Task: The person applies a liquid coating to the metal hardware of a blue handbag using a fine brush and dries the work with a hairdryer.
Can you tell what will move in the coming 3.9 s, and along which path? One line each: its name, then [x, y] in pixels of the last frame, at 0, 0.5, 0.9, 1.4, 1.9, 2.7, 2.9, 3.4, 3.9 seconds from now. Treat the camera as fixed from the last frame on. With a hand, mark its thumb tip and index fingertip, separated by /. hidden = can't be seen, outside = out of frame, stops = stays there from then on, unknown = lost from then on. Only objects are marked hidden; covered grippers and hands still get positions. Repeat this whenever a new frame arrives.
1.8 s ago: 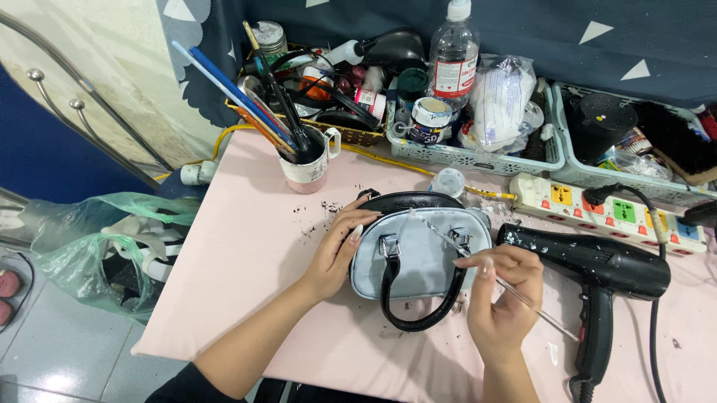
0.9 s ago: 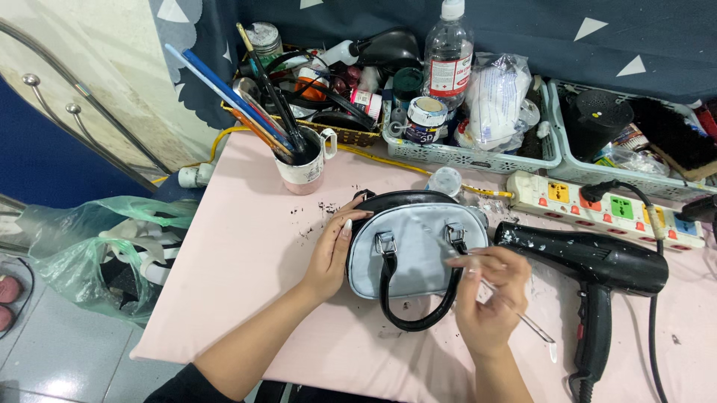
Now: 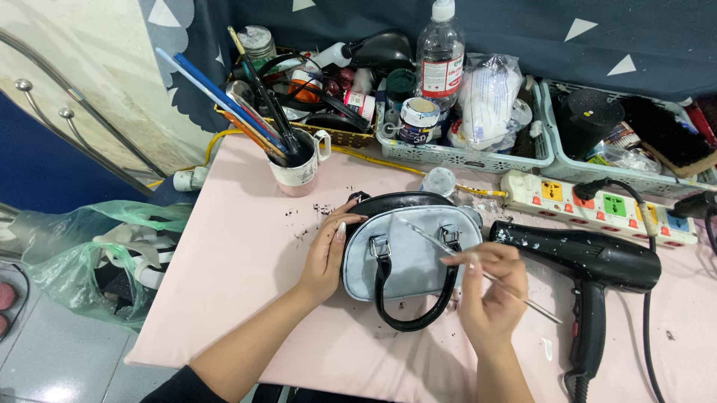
fine clear-handled paintbrush: [481, 271] [520, 270] [523, 276] [480, 287] [532, 273] [515, 271] [482, 292] [486, 294] [534, 289]
right hand: [474, 257]/[484, 267] [495, 246]/[503, 257] [496, 254]/[501, 263] [468, 265]/[479, 275] [513, 254]/[520, 262] [506, 259]/[514, 268] [467, 266]/[478, 273] [475, 267]/[484, 276] [510, 260]/[520, 270]

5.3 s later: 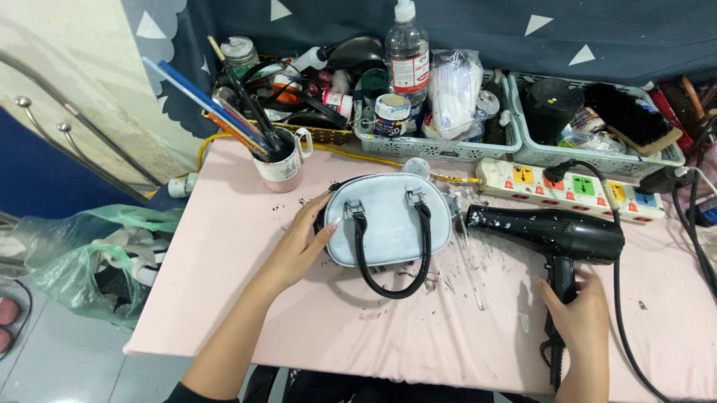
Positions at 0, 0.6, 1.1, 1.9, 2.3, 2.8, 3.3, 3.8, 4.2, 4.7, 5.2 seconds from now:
light blue handbag with black handles: [388, 222] [389, 234] [388, 237] [389, 239] [388, 232] [389, 233] [388, 232] [394, 232] [391, 238] [373, 253] [372, 254]
black hair dryer: [558, 237] [593, 219] [525, 167] [512, 178] [570, 163] [556, 141] [586, 183] [571, 231] [560, 228] stops
left hand: [334, 227]/[329, 195] [338, 252]/[333, 215] [337, 254]/[331, 214] [337, 252]/[328, 214] [337, 252]/[330, 215] [338, 254]/[330, 216] [339, 251]/[313, 205] [340, 249]/[316, 206] [344, 251]/[311, 200] [328, 251]/[319, 171] [366, 199]/[376, 152]
right hand: [543, 282]/[585, 272] [562, 272]/[581, 266] [516, 228]/[536, 200] [508, 234]/[526, 214] [557, 225]/[584, 197] [549, 212]/[572, 192] [559, 238]/[573, 239] [561, 267]/[572, 267] [548, 259]/[575, 237] [433, 288]/[438, 210] [420, 256]/[418, 226]

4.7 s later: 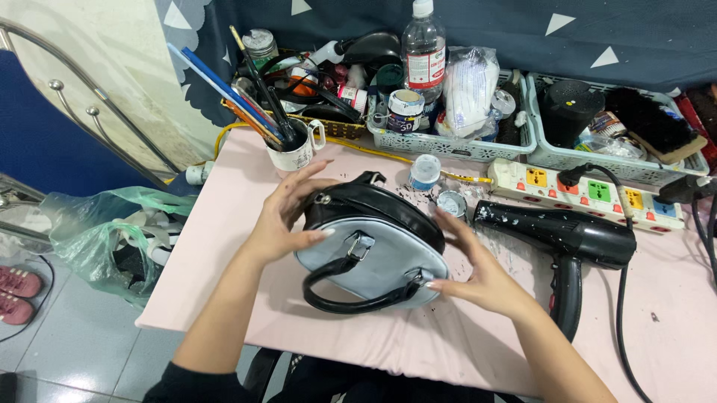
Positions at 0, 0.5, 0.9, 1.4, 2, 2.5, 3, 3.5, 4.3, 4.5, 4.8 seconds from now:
light blue handbag with black handles: [372, 246] [373, 248] [380, 264] [385, 263] [384, 265] [382, 265] [380, 264] [378, 268] [381, 266] stops
fine clear-handled paintbrush: [463, 251] [463, 251] [463, 251] [463, 251] [463, 251] [463, 251] [463, 251] [463, 251] [471, 260] [483, 246] [501, 222]
left hand: [328, 241]/[324, 163] [369, 194]/[382, 148] [381, 195]/[396, 189] [390, 193]/[402, 175] [386, 200]/[397, 187] [379, 204]/[391, 192] [376, 205]/[388, 195] [375, 208]/[387, 198] [371, 229]/[360, 214] [366, 230]/[359, 218] [363, 223]/[357, 220]
right hand: [431, 286]/[441, 209] [421, 254]/[421, 224] [422, 256]/[421, 247] [426, 257]/[424, 249] [485, 216]/[468, 263] [446, 248]/[469, 254] [441, 248]/[485, 224] [451, 268]/[495, 253] [485, 287]/[495, 277] [505, 292]/[503, 275] [538, 255]/[525, 242]

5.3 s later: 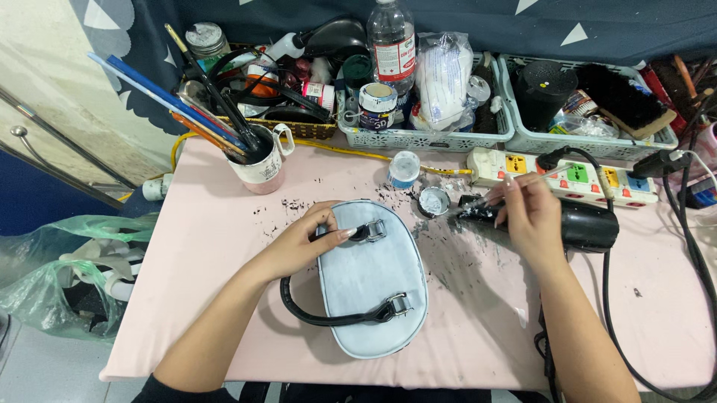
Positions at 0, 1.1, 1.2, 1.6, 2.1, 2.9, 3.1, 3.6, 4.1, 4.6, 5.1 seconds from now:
fine clear-handled paintbrush: [512, 191] [492, 188] [494, 189] [428, 192] [398, 189] hidden hidden hidden hidden hidden hidden
right hand: [504, 184]/[501, 190] [472, 206]/[471, 209] [488, 201]/[485, 203] [496, 243]/[486, 242] [481, 244]/[474, 244] [463, 259]/[469, 259] [467, 252]/[467, 254] [450, 266]/[459, 268] [449, 259]/[456, 261] [450, 252]/[459, 258] [426, 220]/[432, 220]

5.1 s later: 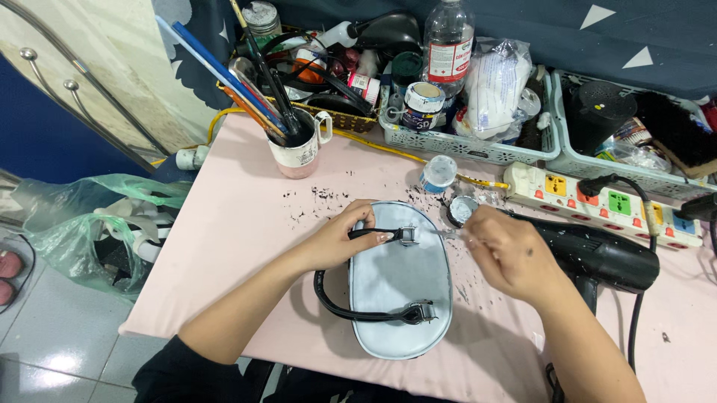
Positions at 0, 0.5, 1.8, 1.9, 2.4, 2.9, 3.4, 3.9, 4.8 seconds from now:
fine clear-handled paintbrush: [479, 241] [497, 234] [500, 239] [503, 239] [501, 225] [513, 247] [508, 263] [487, 265] [530, 207]
right hand: [467, 235]/[475, 236] [478, 228]/[482, 228] [490, 229]/[496, 237] [493, 227]/[500, 236] [502, 212]/[508, 222] [498, 237]/[503, 244] [488, 252]/[499, 258] [478, 264]/[492, 267] [547, 202]/[545, 210]

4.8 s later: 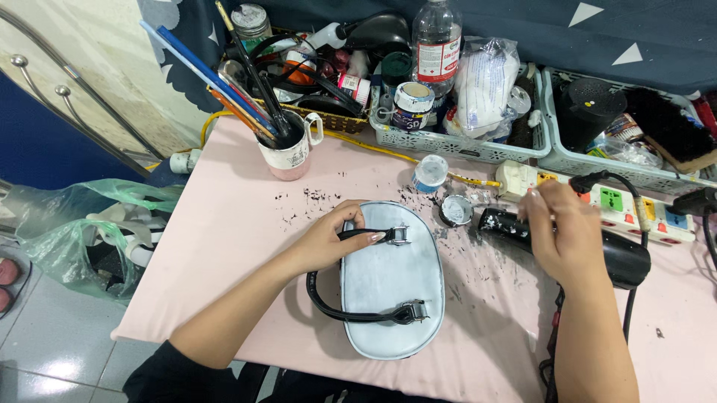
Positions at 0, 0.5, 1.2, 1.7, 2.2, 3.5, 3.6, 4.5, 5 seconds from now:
fine clear-handled paintbrush: [518, 205] [497, 196] [493, 218] [486, 222] [491, 222] [498, 227] [489, 229] [452, 216] [451, 215]
left hand: [375, 241]/[356, 234] [375, 241]/[357, 233] [372, 241]/[350, 182] [372, 241]/[351, 182] [372, 241]/[351, 182] [372, 241]/[353, 183] [373, 241]/[353, 183] [375, 241]/[350, 182] [354, 244]/[335, 233]
right hand: [534, 199]/[532, 207] [491, 191]/[497, 197] [497, 212]/[494, 216] [478, 216]/[479, 219] [475, 214]/[475, 217] [486, 216]/[487, 225] [485, 220]/[484, 227] [452, 213]/[452, 214] [444, 215]/[441, 213]

